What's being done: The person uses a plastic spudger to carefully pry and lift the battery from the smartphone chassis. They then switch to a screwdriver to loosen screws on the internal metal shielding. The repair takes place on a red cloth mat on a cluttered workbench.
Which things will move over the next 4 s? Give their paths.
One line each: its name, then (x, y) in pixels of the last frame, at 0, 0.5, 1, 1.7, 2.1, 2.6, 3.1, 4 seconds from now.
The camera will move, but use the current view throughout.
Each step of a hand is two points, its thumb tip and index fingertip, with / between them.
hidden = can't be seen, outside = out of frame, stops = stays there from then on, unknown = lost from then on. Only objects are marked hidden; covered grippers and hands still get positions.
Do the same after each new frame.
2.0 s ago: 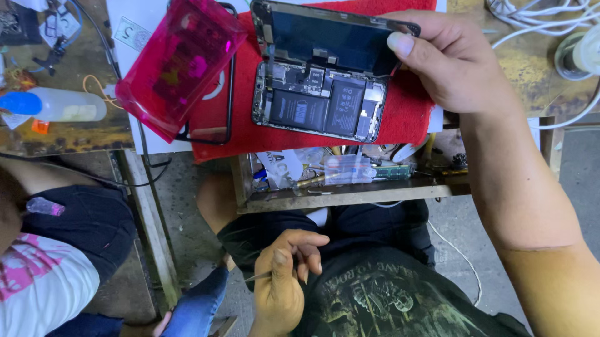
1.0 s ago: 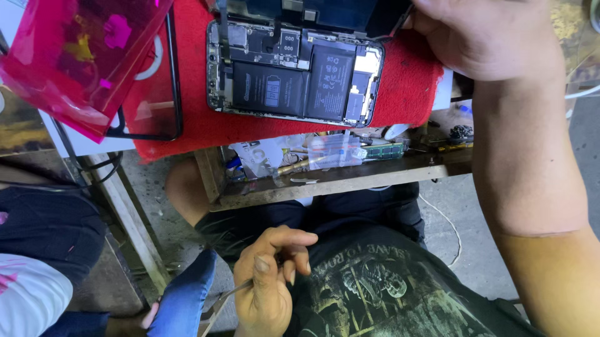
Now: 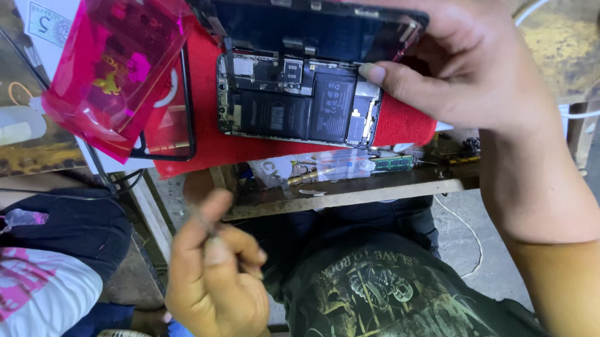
metal tweezers: (210, 229) (246, 241) (353, 187) (376, 164) (283, 179) (222, 200) (310, 130) (314, 134)
left hand: (215, 245)/(220, 206) (273, 228)/(267, 198) (342, 180)/(355, 142) (372, 159)/(364, 147) (318, 166)/(312, 172) (246, 170)/(300, 174) (335, 102)/(321, 97) (338, 110)/(320, 107)
right hand: (375, 76)/(356, 14) (386, 77)/(389, 48) (388, 80)/(389, 53) (381, 84)/(387, 43) (382, 83)/(391, 45) (400, 69)/(394, 47) (397, 68)/(396, 49) (394, 77)/(398, 55)

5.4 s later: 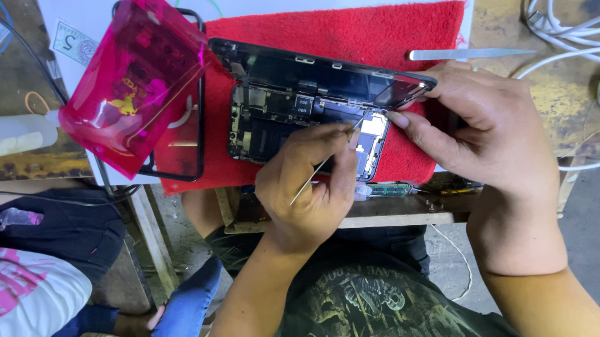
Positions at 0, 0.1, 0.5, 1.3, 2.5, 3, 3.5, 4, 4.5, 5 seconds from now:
opened black smartphone: (315, 101) (312, 102) (315, 99) (313, 99) (311, 99) (312, 98) (311, 93) (315, 84) (315, 79) (319, 102)
metal tweezers: (326, 160) (327, 162) (334, 156) (334, 160) (337, 160) (334, 159) (392, 177) (419, 165) (409, 163) (364, 246)
left hand: (351, 136)/(339, 136) (351, 135)/(340, 137) (355, 135)/(346, 135) (360, 131)/(354, 132) (360, 134)/(351, 139) (363, 136)/(349, 138) (365, 157)/(372, 130) (389, 135)/(373, 140) (386, 127)/(373, 134) (363, 178)/(351, 171)
right hand: (403, 121)/(404, 90) (402, 120)/(403, 86) (403, 118)/(403, 93) (403, 116)/(402, 93) (400, 116)/(399, 94) (406, 114)/(401, 93) (399, 115)/(406, 92) (413, 113)/(412, 73) (414, 111)/(411, 75) (401, 113)/(409, 78)

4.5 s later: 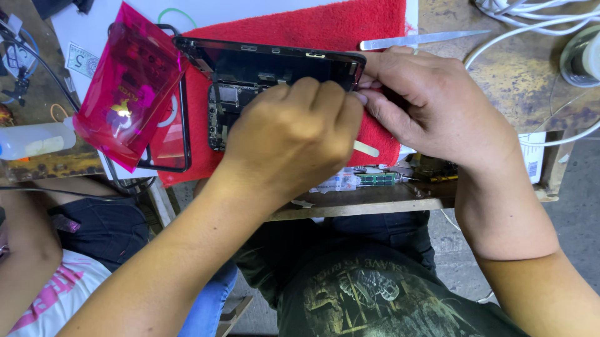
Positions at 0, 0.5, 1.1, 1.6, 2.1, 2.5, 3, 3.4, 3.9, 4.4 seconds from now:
opened black smartphone: (272, 77) (279, 97) (290, 92) (295, 95) (292, 97) (292, 96) (289, 95) stops
metal tweezers: (360, 147) (294, 213) (256, 167) (267, 161) (273, 165) (278, 160) (279, 154) (280, 157) (289, 159) (290, 164)
left hand: (337, 115)/(325, 122) (291, 155)/(282, 149) (280, 145)/(273, 137) (287, 126)/(268, 133) (291, 128)/(279, 137) (294, 131)/(281, 138) (296, 125)/(281, 134) (299, 128)/(282, 135) (307, 127)/(292, 132) (307, 129)/(293, 138)
right hand: (367, 100)/(357, 67) (355, 102)/(356, 70) (357, 98)/(357, 83) (357, 100)/(368, 85) (355, 102)/(365, 83) (357, 102)/(367, 86) (352, 101)/(365, 86) (352, 98)/(361, 86) stops

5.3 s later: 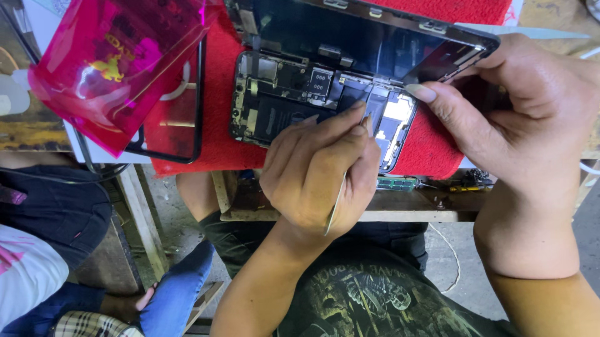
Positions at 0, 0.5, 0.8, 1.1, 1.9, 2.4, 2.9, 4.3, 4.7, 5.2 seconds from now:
metal tweezers: (347, 170) (349, 165) (349, 165) (346, 166) (348, 171) (341, 162) (344, 163) (341, 157) (343, 172) (342, 157)
left hand: (366, 118)/(358, 132) (366, 124)/(355, 135) (362, 118)/(354, 132) (369, 124)/(354, 139) (365, 120)/(356, 142) (363, 121)/(351, 130) (358, 116)/(352, 130) (357, 113)/(344, 124) stops
right hand: (435, 92)/(451, 74) (433, 90)/(449, 73) (436, 87)/(455, 70) (432, 88)/(451, 73) (434, 89)/(456, 60) (432, 87)/(450, 66) (433, 84)/(458, 63) (432, 84)/(450, 61) stops

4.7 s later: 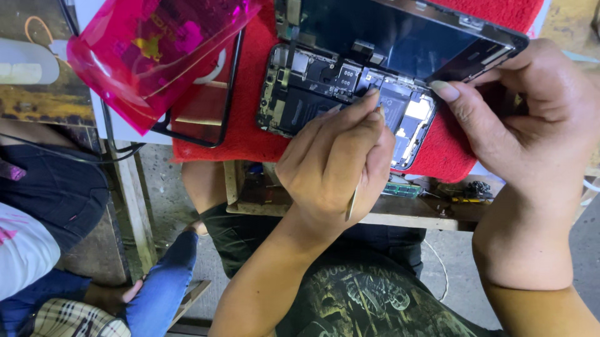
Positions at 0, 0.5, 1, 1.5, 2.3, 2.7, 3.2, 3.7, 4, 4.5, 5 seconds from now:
opened black smartphone: (369, 67) (369, 69) (365, 66) (366, 65) (368, 61) (373, 66) (378, 51) (384, 47) (382, 60) (367, 78) (363, 82)
metal tweezers: (363, 168) (363, 154) (355, 151) (353, 149) (329, 153) (396, 137) (416, 127) (415, 136) (415, 144) (316, 187) hidden
left hand: (378, 111)/(372, 126) (380, 113)/(373, 123) (369, 106)/(362, 116) (370, 102)/(360, 115) (371, 120)/(350, 121) (379, 141)/(388, 108) (377, 91)/(358, 97) (381, 94)/(367, 89) (380, 104)/(363, 108) (312, 221)/(306, 173) (359, 140)/(370, 96)
right hand: (451, 93)/(474, 75) (449, 91)/(470, 74) (449, 89)/(469, 69) (449, 85)/(468, 70) (453, 81)/(471, 65) (454, 84)/(472, 70) (448, 81)/(479, 81) (449, 81)/(479, 75) (453, 81)/(481, 78) (458, 90)/(481, 82) (455, 99)/(472, 84)

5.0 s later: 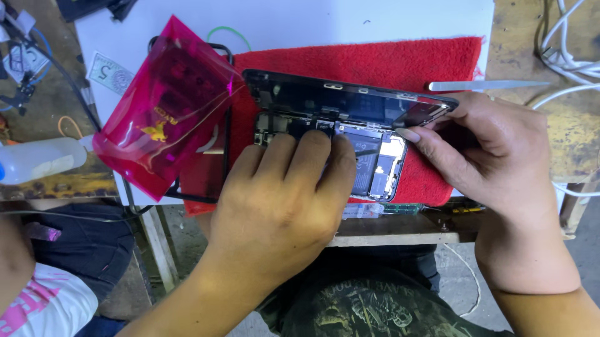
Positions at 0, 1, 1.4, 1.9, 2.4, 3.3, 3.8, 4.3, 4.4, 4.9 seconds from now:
opened black smartphone: (337, 124) (333, 113) (333, 108) (338, 116) (344, 116) (339, 115) (341, 111) (334, 113) (333, 111) (339, 109)
metal tweezers: hidden hidden hidden hidden hidden hidden (373, 158) (364, 152) (364, 151) (379, 151)
left hand: (332, 180)/(336, 144) (344, 155)/(336, 129) (349, 153)/(335, 156) (332, 156)/(354, 124) (339, 157)/(337, 138) (336, 151)/(345, 127) (345, 148)/(339, 139) (340, 138)/(336, 142) (339, 137)/(335, 143) (352, 139)/(343, 145)
right hand: (417, 132)/(429, 118) (407, 131)/(430, 125) (405, 127)/(428, 121) (412, 130)/(427, 120) (414, 125)/(430, 113) (411, 126)/(427, 116) (410, 127)/(428, 114) (402, 127)/(430, 129) (406, 127)/(430, 127) (408, 127)/(431, 126)

